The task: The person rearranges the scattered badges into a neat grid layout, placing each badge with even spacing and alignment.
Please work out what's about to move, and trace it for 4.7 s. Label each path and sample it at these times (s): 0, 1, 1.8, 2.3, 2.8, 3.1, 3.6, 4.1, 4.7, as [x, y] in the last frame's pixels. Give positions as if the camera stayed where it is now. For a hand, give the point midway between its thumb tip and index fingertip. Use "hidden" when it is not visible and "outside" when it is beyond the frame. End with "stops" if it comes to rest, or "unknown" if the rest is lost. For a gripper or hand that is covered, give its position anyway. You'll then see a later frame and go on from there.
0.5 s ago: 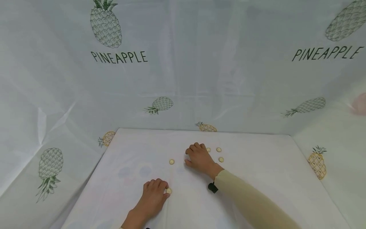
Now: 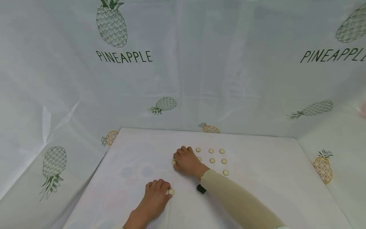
round cream badge: [174, 162] [174, 162] [186, 165] [201, 170] [216, 172] stops
right hand: [176, 163] [177, 164] [189, 167] [205, 171] [219, 174] stops

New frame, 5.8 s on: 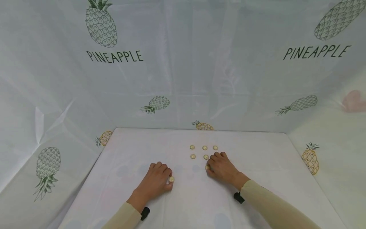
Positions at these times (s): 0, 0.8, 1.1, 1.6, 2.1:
round cream badge: [172, 179] [192, 167] [192, 167] [193, 166] hidden
left hand: [170, 182] [191, 170] stops

